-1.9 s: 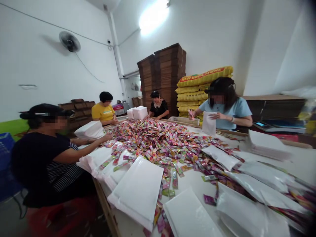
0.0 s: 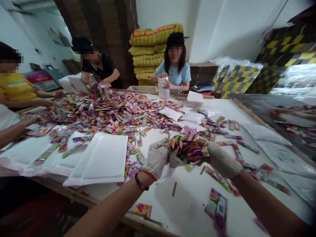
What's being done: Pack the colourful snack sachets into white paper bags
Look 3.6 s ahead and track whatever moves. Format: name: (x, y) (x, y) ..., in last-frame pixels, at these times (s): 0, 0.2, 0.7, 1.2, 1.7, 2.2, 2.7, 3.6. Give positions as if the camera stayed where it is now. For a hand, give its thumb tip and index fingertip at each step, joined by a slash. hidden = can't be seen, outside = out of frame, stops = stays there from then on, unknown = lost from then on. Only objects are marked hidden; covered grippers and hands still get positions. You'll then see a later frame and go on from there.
white padded bag: (174, 159) (168, 163) (176, 154) (177, 152) (185, 150) (159, 167) (164, 184) (167, 173)
bunch of colourful snack sachets: (189, 147) (188, 146) (186, 141) (183, 133) (191, 156) hidden hidden hidden
left hand: (176, 144)/(177, 148) (173, 140)/(174, 145) (172, 138)/(173, 144) (169, 133)/(165, 140) (176, 139)/(175, 143) (185, 189)/(185, 189) (175, 174)/(175, 165) (172, 182)/(177, 170)
right hand: (191, 149)/(188, 153) (192, 141)/(198, 148) (188, 140)/(188, 147) unknown

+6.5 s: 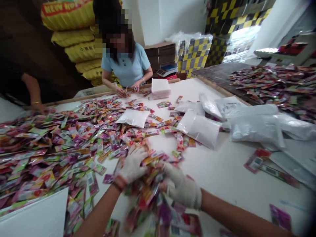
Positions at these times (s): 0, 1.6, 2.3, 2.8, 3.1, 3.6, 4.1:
bunch of colourful snack sachets: (151, 184) outside outside outside outside outside outside
left hand: (147, 166)/(149, 155) outside (100, 200)/(105, 196) (140, 205)/(136, 196) (127, 184)/(130, 172) (122, 199)/(125, 183) (143, 207)/(147, 199)
right hand: (159, 183)/(156, 162) outside/(183, 226) (148, 197)/(139, 193) (174, 236)/(168, 234) (175, 211)/(164, 203) (172, 193)/(169, 184) (196, 218)/(190, 211)

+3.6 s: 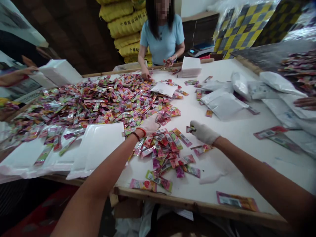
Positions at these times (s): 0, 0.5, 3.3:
bunch of colourful snack sachets: (165, 151) (169, 153) (160, 156)
left hand: (161, 126)/(161, 121) (173, 132)/(175, 130) (147, 141)/(149, 138)
right hand: (192, 133)/(190, 130) (205, 147)/(201, 145) (173, 144)/(172, 140)

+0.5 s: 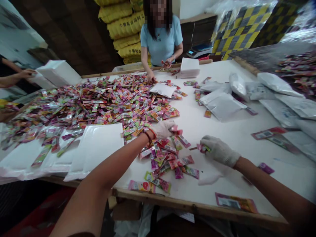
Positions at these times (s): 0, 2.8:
bunch of colourful snack sachets: (167, 155) (159, 157)
left hand: (171, 133)/(173, 131) (146, 142)/(147, 139)
right hand: (204, 149)/(200, 146) (172, 145)/(171, 141)

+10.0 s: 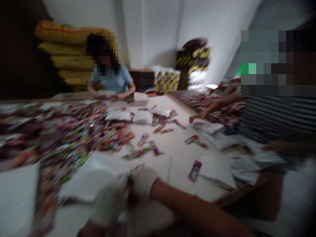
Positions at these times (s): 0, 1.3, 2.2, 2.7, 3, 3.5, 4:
white padded bag: (94, 179) (88, 183) (88, 181) (112, 164) (104, 163) (88, 193) (83, 192)
bunch of colourful snack sachets: hidden (129, 176) (134, 181) (123, 149) (116, 143) (135, 182) (132, 183)
left hand: (130, 182)/(131, 180) (126, 174)/(129, 176) (124, 171)/(126, 176) unknown
right hand: (130, 190)/(134, 181) (126, 171)/(128, 166) (149, 178)/(147, 178) (131, 143)/(131, 147) (122, 147)/(127, 144) (154, 179)/(155, 179) (149, 160)/(148, 161)

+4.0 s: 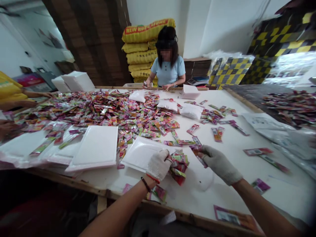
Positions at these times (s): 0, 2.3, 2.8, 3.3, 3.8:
white padded bag: (143, 155) (186, 128) (159, 156) (169, 156) (170, 158)
right hand: (197, 153)/(195, 154) (216, 102)/(225, 116) (179, 177)/(172, 179) (177, 176)/(176, 178) (183, 183)/(180, 185)

